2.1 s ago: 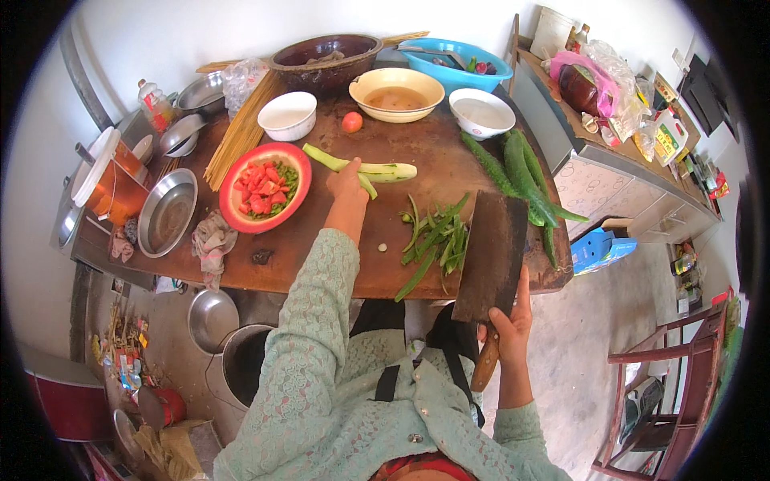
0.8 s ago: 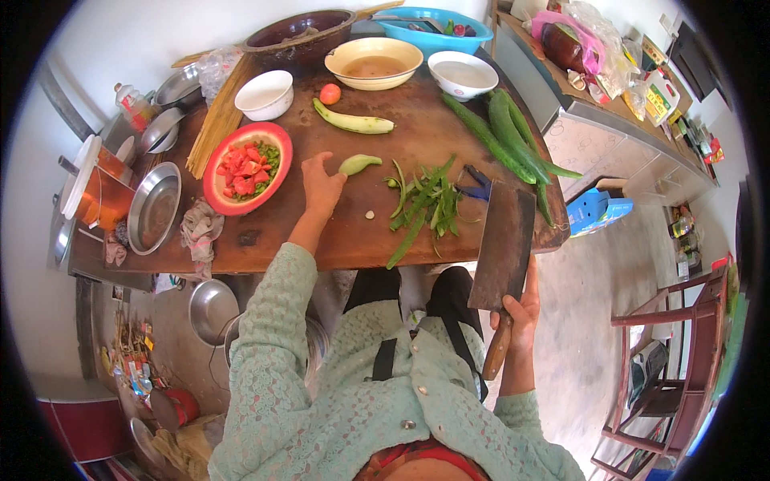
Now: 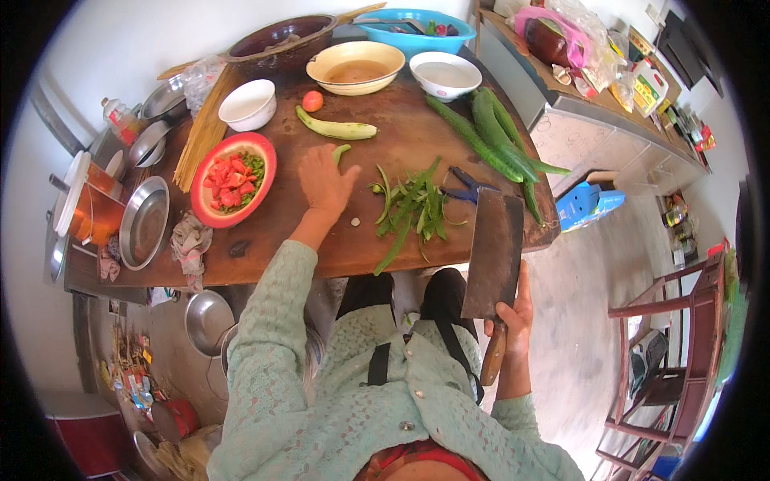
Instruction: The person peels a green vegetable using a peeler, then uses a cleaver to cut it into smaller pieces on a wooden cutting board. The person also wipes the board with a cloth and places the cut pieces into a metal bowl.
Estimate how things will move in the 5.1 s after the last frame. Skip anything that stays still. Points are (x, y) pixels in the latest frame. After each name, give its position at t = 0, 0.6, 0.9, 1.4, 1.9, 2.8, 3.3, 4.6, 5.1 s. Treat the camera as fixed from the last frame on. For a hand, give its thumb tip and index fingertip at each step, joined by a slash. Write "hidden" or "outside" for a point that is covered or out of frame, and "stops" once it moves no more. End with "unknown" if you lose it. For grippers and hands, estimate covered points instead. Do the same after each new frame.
cleaver with wooden handle: (494, 269) (500, 271) (489, 262) (452, 212) (447, 204) (466, 202) stops
bunch of green peels: (414, 206) (416, 195) (398, 194) (390, 195) (341, 169) (250, 362) hidden hidden hidden
small bunch of green peel strips: hidden hidden hidden hidden (385, 213) (385, 213) (385, 213) (406, 180) (406, 191)
left hand: (358, 172)/(335, 152) (429, 209)/(418, 182) (404, 206)/(398, 188) (382, 193)/(386, 185) (341, 158)/(339, 151) (247, 354)/(239, 350) (272, 303)/(268, 296) (429, 199)/(423, 183) (434, 201)/(435, 187)
right hand: (500, 307)/(519, 263) (507, 305)/(526, 263) (496, 294)/(515, 250) (462, 234)/(474, 196) (457, 224)/(472, 189) (473, 218)/(482, 187) (479, 223)/(486, 195) stops

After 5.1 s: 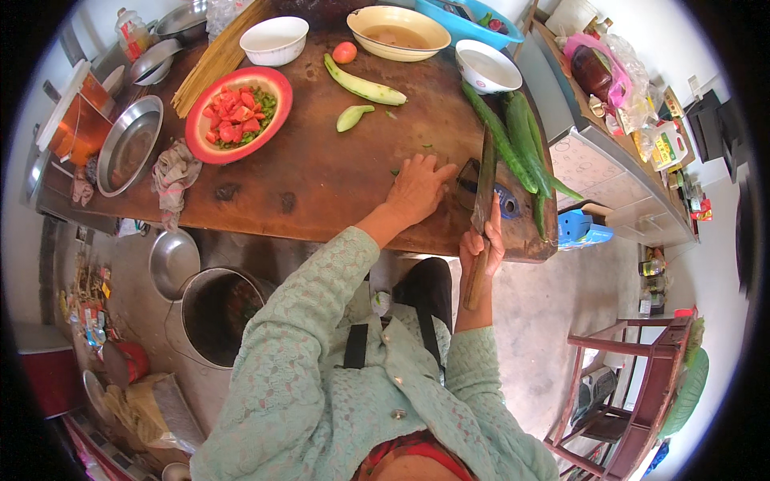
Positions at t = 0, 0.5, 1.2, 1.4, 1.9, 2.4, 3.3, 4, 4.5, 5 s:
small bunch of green peel strips: (421, 171) (411, 175) (374, 176) (373, 176) (360, 169) (306, 176) (227, 321) hidden hidden hidden
left hand: (445, 188)/(450, 174) (433, 187)/(430, 178) (388, 183)/(393, 173) (397, 186)/(395, 173) (383, 171)/(381, 168) (330, 175)/(325, 170) (213, 303)/(209, 297) (267, 252)/(261, 246) (379, 189)/(380, 183) (408, 136)/(391, 115)

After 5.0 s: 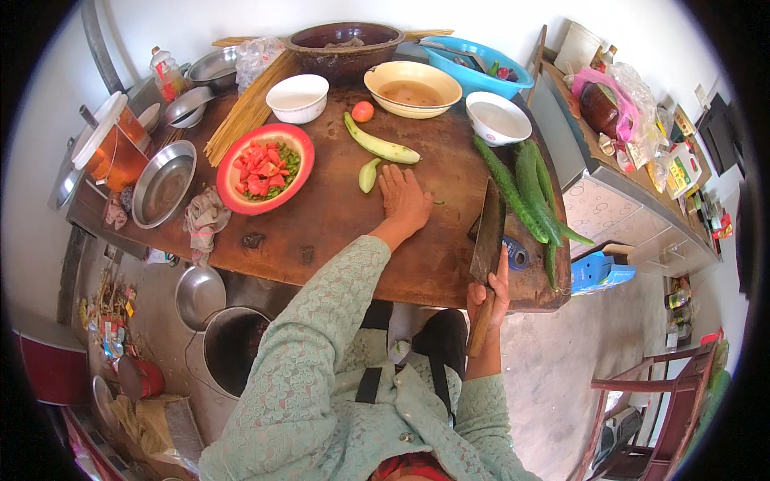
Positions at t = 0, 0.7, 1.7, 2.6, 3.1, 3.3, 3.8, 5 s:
cleaver with wooden handle: (487, 249) (488, 248) (485, 248) (466, 250) (459, 254) (459, 254) (464, 252) (477, 251)
crumpled pinkish-grey cloth: (206, 219) (206, 219) (206, 219) (206, 219) (206, 219) (206, 219) (206, 219) (351, 260)
left hand: (423, 191)/(406, 171) (423, 222)/(424, 216) (239, 362)/(235, 351) (269, 342)/(268, 329) (274, 342)/(272, 330) (276, 344)/(276, 331) (223, 274)/(209, 260) (342, 285)/(343, 247)
right hand: (493, 275)/(503, 245) (493, 272)/(505, 244) (492, 273)/(503, 245) (475, 270)/(490, 238) (468, 272)/(488, 239) (467, 270)/(487, 237) (472, 270)/(491, 237) (485, 278)/(499, 244)

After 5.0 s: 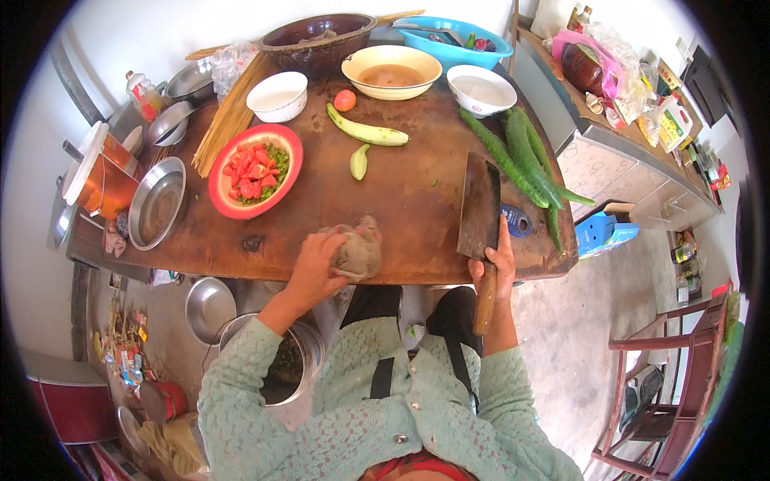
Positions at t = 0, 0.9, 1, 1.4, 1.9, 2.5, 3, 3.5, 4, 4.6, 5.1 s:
crumpled pinkish-grey cloth: (354, 250) (430, 150) (431, 145) (438, 154) (420, 219) (256, 251) (263, 245) (341, 179) (343, 166) (257, 245) (195, 228)
left hand: (348, 276)/(344, 238) (432, 168)/(429, 139) (431, 161)/(426, 134) (436, 164)/(439, 143) (413, 235)/(422, 209) (260, 268)/(245, 243) (276, 268)/(255, 240) (338, 195)/(337, 164) (344, 181)/(344, 158) (252, 267)/(248, 237) (198, 243)/(182, 225)

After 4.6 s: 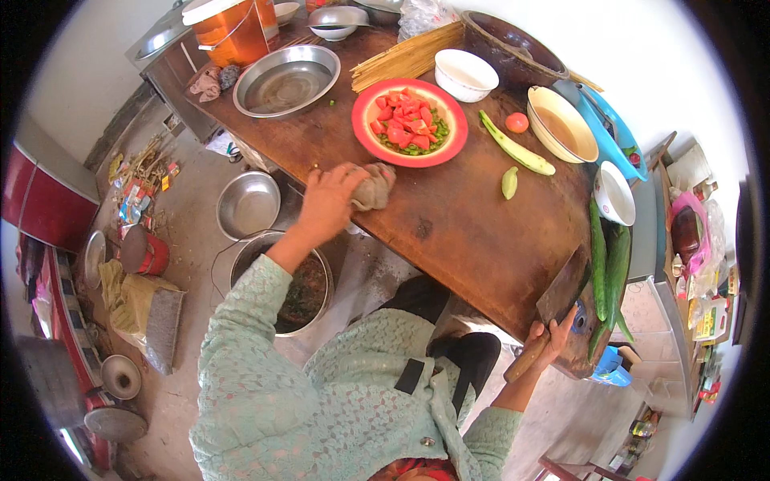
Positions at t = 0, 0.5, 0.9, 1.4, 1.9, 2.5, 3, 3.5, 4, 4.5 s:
cleaver with wooden handle: (558, 299) (556, 300) (591, 343) (537, 334) (538, 298) (539, 272) stops
crumpled pinkish-grey cloth: (372, 188) (305, 127) (307, 127) (309, 128) (302, 142) stops
blue vegetable peeler: (580, 315) (580, 315) (580, 315) (580, 315) (580, 315) (580, 315) (573, 299) (569, 299) (580, 314) (631, 300)
left hand: (345, 202)/(364, 174) (297, 142)/(293, 115) (302, 142)/(295, 114) (312, 149)/(301, 114) (421, 232)/(431, 207) (432, 236)/(437, 215) stops
right hand: (553, 323)/(573, 303) (550, 323)/(570, 303) (575, 374)/(601, 344) (525, 363)/(554, 332) (534, 324)/(558, 292) (533, 296)/(554, 278) (555, 315)/(577, 293) (556, 315)/(580, 300) (568, 329)/(592, 319) (622, 314)/(638, 312)

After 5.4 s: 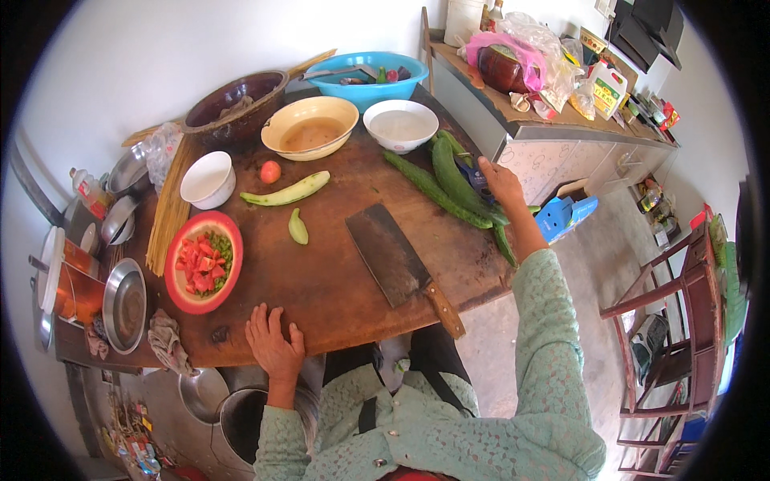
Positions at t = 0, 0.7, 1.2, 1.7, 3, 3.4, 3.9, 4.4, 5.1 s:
cleaver with wooden handle: (395, 262) (398, 259) (407, 241) (407, 241) (404, 246) (403, 242) (410, 265) (372, 256) (330, 284)
long peeled green gourd: (288, 194) (288, 194) (288, 194) (288, 194) (301, 215) (312, 264) (317, 297) stops
left hand: (291, 327)/(277, 311) (297, 321)/(281, 306) (297, 318)/(282, 305) (306, 244)/(287, 236) (290, 226)/(293, 213) (308, 275)/(307, 258) (311, 308)/(306, 297) stops
right hand: (477, 163)/(487, 167) (434, 304)/(431, 272) (453, 273)/(457, 248) (451, 275)/(456, 252) (448, 282)/(455, 257) (449, 279)/(453, 253) (445, 305)/(442, 283) (440, 319)/(425, 275) (392, 318)/(358, 281)

